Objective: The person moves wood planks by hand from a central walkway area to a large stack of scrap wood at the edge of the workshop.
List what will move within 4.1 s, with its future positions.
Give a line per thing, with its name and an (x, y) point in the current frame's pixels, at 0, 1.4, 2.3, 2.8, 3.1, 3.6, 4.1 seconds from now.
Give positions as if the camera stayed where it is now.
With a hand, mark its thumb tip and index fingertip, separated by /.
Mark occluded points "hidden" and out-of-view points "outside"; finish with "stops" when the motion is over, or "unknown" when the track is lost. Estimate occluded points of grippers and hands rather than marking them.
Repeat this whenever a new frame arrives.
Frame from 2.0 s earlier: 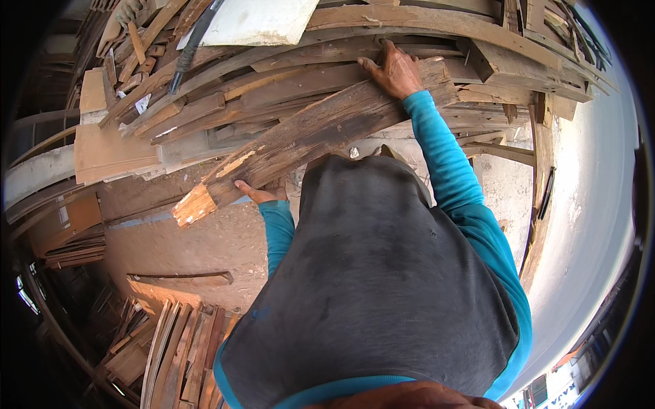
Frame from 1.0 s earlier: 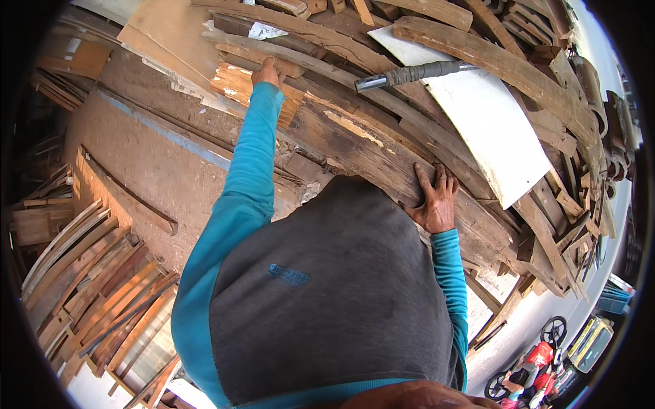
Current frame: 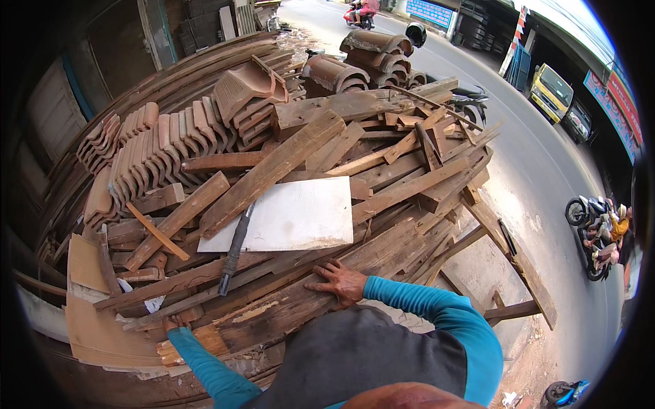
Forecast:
wide dark weathered plank with splintered end: (297, 302) (278, 310) (276, 307) (276, 306) (275, 305) (268, 305) (267, 304)
left hand: (185, 320)/(174, 320) (194, 307)/(176, 317) (182, 309)/(172, 324) (173, 310)/(175, 315) (165, 309)/(171, 310) (160, 311)/(167, 311) (150, 312)/(155, 311)
right hand: (334, 310)/(306, 285) (342, 298)/(310, 278) (337, 292)/(305, 274) (337, 291)/(304, 275) (337, 289)/(302, 272) stops

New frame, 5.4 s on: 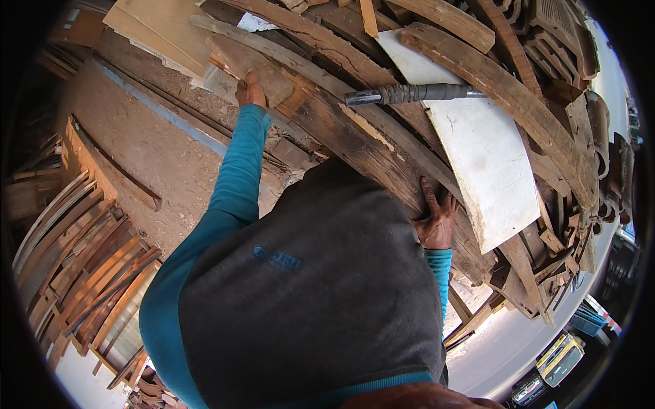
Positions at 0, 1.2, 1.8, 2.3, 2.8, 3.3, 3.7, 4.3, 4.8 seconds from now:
wide dark weathered plank with splintered end: (368, 148) (398, 184) (423, 199) (425, 228) (397, 202) (397, 200) (402, 199) (397, 200) (391, 195)
short pale timber beam with nails: hidden hidden hidden (438, 170) (441, 172) (435, 164) (441, 180) (455, 222) (457, 234)
left hand: (254, 71)/(244, 79) (277, 87)/(267, 85) (282, 117)/(282, 110) (375, 174)/(363, 152) (368, 184)/(352, 161) (365, 181)/(355, 159) (369, 181)/(360, 159) (368, 178)/(360, 159) (364, 176)/(359, 161)
right hand: (414, 214)/(426, 178) (478, 282)/(482, 283) (481, 274)/(476, 263) (468, 292)/(460, 278) (468, 224)/(475, 223) (459, 206)/(474, 198) (456, 223)/(473, 213) (466, 264)/(478, 261) (460, 274)/(483, 267)

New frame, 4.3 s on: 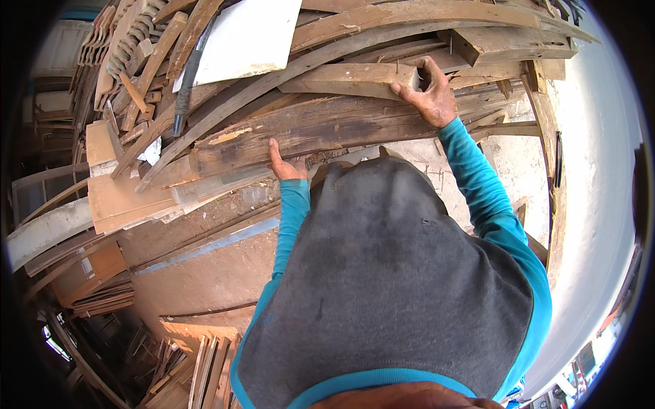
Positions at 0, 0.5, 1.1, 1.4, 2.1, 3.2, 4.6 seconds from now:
wide dark weathered plank with splintered end: (322, 125) (313, 128) (316, 114) (307, 118) (316, 114) (327, 87) (345, 73)
short pale timber beam with nails: (353, 80) (358, 84) (355, 76) (354, 77) (356, 45) (493, 70) (454, 127)
long thin grey wooden slat: (312, 59) (312, 59) (312, 59) (312, 59) (312, 59) (312, 59) (397, 83)
left hand: (270, 142)/(271, 138) (270, 145)/(272, 139) (265, 128)/(269, 127) (265, 129)/(266, 127) (262, 128)/(268, 130) (248, 142)/(258, 139) (286, 109)/(305, 118)
right hand: (394, 88)/(411, 71) (395, 102)/(409, 68) (382, 88)/(404, 62) (378, 88)/(397, 54) outside (593, 75)/(574, 60) (434, 83)/(441, 89)

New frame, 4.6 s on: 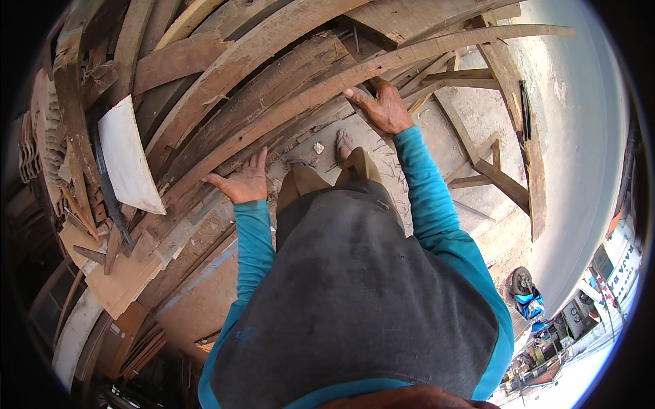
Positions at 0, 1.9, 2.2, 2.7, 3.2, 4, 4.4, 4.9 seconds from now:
wide dark weathered plank with splintered end: (246, 107) (240, 130) (229, 144) (217, 146) stops
short pale timber beam with nails: (387, 121) (393, 84) (391, 78) (363, 131) (292, 99) (358, 9) outside (192, 7)
long thin grey wooden slat: (302, 102) (295, 45) (283, 59) (237, 64) stops
left hand: (202, 178)/(231, 159) (201, 180)/(210, 174) (202, 181)/(214, 178) (208, 183)/(219, 180) (216, 197)/(228, 186) (219, 183)/(228, 175) (220, 180)/(228, 171) (224, 187)/(229, 177)
right hand: (345, 92)/(361, 83) (355, 20)/outside (354, 8)/(376, 0) (544, 6)/outside (412, 52)/(367, 20) unknown

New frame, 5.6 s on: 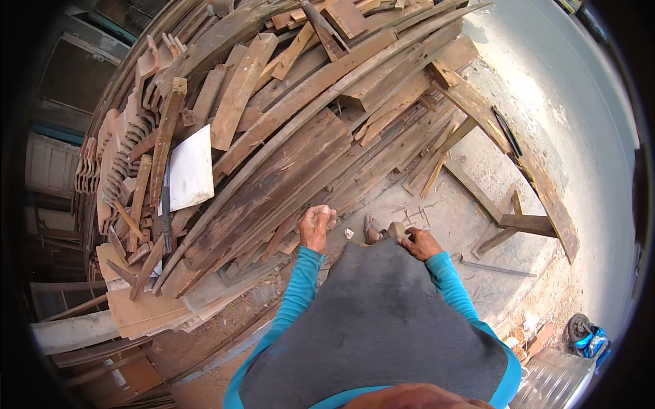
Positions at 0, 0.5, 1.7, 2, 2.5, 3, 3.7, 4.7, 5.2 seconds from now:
white rectangular board: (189, 172) (189, 172) (189, 172) (187, 180) (165, 167) (162, 167) (140, 180) (305, 235) (313, 252)
hammer with wrapped metal handle: (166, 210) (166, 210) (166, 201) (170, 195) (153, 183) (152, 167) (131, 191) (342, 281) (322, 275)
left hand: (325, 209)/(325, 207) (296, 258)/(298, 255) (170, 211)/(157, 216) (175, 212)/(167, 214) (149, 204)/(141, 209) (136, 209)/(138, 216) (136, 259)/(128, 263) (350, 277)/(355, 276) (361, 266)/(366, 269)
right hand: (399, 241)/(407, 232) (378, 225)/(383, 210) (248, 166)/(218, 157) (221, 166)/(191, 173) (179, 138)/(166, 142) (178, 113)/(157, 123) (142, 102)/(133, 97) (293, 222)/(296, 215) (316, 241)/(312, 240)

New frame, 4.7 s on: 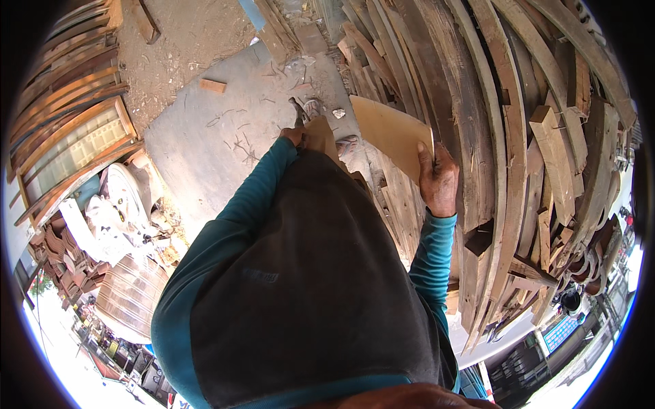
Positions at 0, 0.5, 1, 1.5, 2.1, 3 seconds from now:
white rectangular board: (394, 138) (354, 112) (323, 104) (282, 89) (282, 89) hidden
hammer with wrapped metal handle: (299, 115) (312, 91) hidden hidden hidden hidden
left hand: (302, 126)/(301, 132) (313, 143)/(305, 143) (240, 163)/(243, 165) (221, 171)/(225, 170) (171, 156)/(177, 154) (114, 45)/(117, 49)
right hand: (423, 148)/(426, 149) (373, 133)/(375, 125) (339, 114)/(342, 107) (316, 139)/(324, 134) (290, 130)/(296, 128) (197, 24)/(202, 21)

